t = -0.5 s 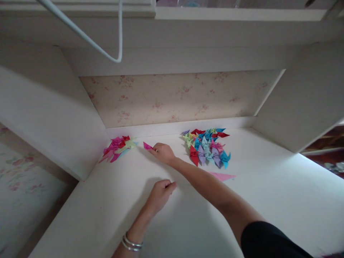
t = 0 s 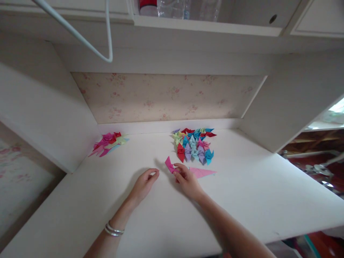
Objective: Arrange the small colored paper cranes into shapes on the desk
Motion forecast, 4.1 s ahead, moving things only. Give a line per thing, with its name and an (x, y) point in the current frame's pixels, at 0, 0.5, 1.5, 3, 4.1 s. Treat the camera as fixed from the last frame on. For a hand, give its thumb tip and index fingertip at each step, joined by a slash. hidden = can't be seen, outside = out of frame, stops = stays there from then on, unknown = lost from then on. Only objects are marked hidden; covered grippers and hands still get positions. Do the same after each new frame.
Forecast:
magenta paper crane: (170, 166) (165, 179) (165, 174) stops
right hand: (174, 171)/(173, 166) (174, 179)/(166, 179) (172, 176)/(169, 181) (172, 175)/(169, 177) (175, 171)/(171, 173)

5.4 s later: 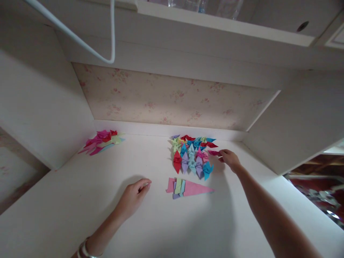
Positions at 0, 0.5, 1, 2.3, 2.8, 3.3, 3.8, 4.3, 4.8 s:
magenta paper crane: (214, 153) (208, 151) stops
red paper crane: (107, 138) (107, 138) (107, 138) (107, 138) (107, 138) (110, 135) (142, 160) (167, 182) (165, 186)
left hand: (150, 185)/(151, 184) (150, 185)/(152, 186) (148, 185)/(152, 186) (108, 151)/(110, 151) (111, 137)/(108, 140) (110, 135)/(108, 140) (136, 166)/(135, 166) (159, 185)/(160, 185) (157, 188)/(158, 191)
right hand: (220, 152)/(219, 152) (213, 149)/(211, 150) unknown

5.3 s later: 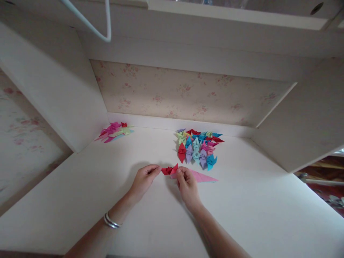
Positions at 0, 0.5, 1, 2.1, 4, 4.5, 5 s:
red paper crane: (169, 171) (169, 170) (170, 170) (167, 162) (218, 139) stops
left hand: (161, 167)/(163, 170) (161, 167)/(161, 170) (162, 168)/(162, 171) (166, 161)/(164, 162) (221, 134)/(218, 135) (162, 171)/(155, 175) (158, 178)/(151, 180)
right hand: (178, 170)/(175, 173) (178, 169)/(175, 172) (179, 169)/(176, 172) (178, 171)/(175, 175) (166, 190)/(162, 193) (163, 187)/(160, 192) (161, 155)/(161, 159)

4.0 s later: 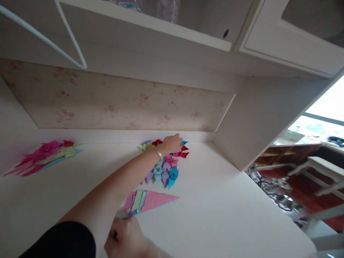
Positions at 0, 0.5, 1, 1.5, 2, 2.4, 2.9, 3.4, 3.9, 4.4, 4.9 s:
light green paper pinwheel: (66, 153) (66, 153) (66, 153) (66, 153) (61, 152) (63, 152) (62, 167) (101, 231) outside outside outside
left hand: (180, 146)/(178, 146) (103, 209)/(89, 220) (94, 224)/(81, 230) (92, 232)/(80, 239) (92, 217)/(98, 218) (93, 226)/(81, 234) (85, 203)/(86, 210) (77, 193)/(91, 203) (87, 197)/(94, 204) (90, 200)/(94, 207) (92, 202)/(86, 215)
right hand: (106, 238)/(100, 244) (100, 236)/(95, 246) (95, 190)/(96, 195) (60, 155)/(65, 153) (64, 154)/(68, 153) (65, 143)/(71, 144) (73, 166)/(78, 168) (120, 231)/(125, 233) outside outside (142, 256)/outside

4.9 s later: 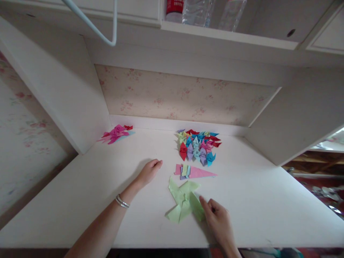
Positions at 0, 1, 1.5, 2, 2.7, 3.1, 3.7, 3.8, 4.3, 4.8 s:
bright pink paper crane: (113, 133) (113, 133) (114, 133) (114, 133) (169, 166) (171, 169) (174, 169) (175, 166) (172, 167) (172, 172)
left hand: (162, 162)/(158, 169) (146, 152)/(144, 158) unknown

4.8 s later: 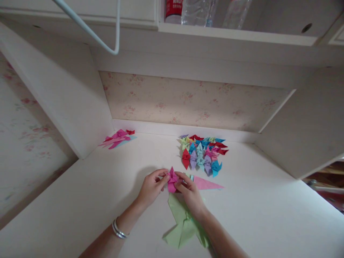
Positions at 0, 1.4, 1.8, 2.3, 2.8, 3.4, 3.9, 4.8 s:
bright pink paper crane: (173, 181) (172, 183) (172, 184) (171, 185) (179, 180) (229, 152) (233, 155) (229, 155)
left hand: (170, 176)/(170, 172) (170, 177)/(171, 172) (171, 176)/(171, 174) (168, 174)/(168, 176) (171, 170)/(172, 174) (220, 148)/(219, 150) (229, 152)/(227, 155) (196, 150)/(195, 154)
right hand: (174, 182)/(174, 173) (175, 179)/(173, 182) (174, 180)/(173, 183) (174, 180)/(172, 183) (181, 177)/(178, 177) (183, 177)/(179, 181) (181, 181)/(176, 183) (181, 176)/(176, 181)

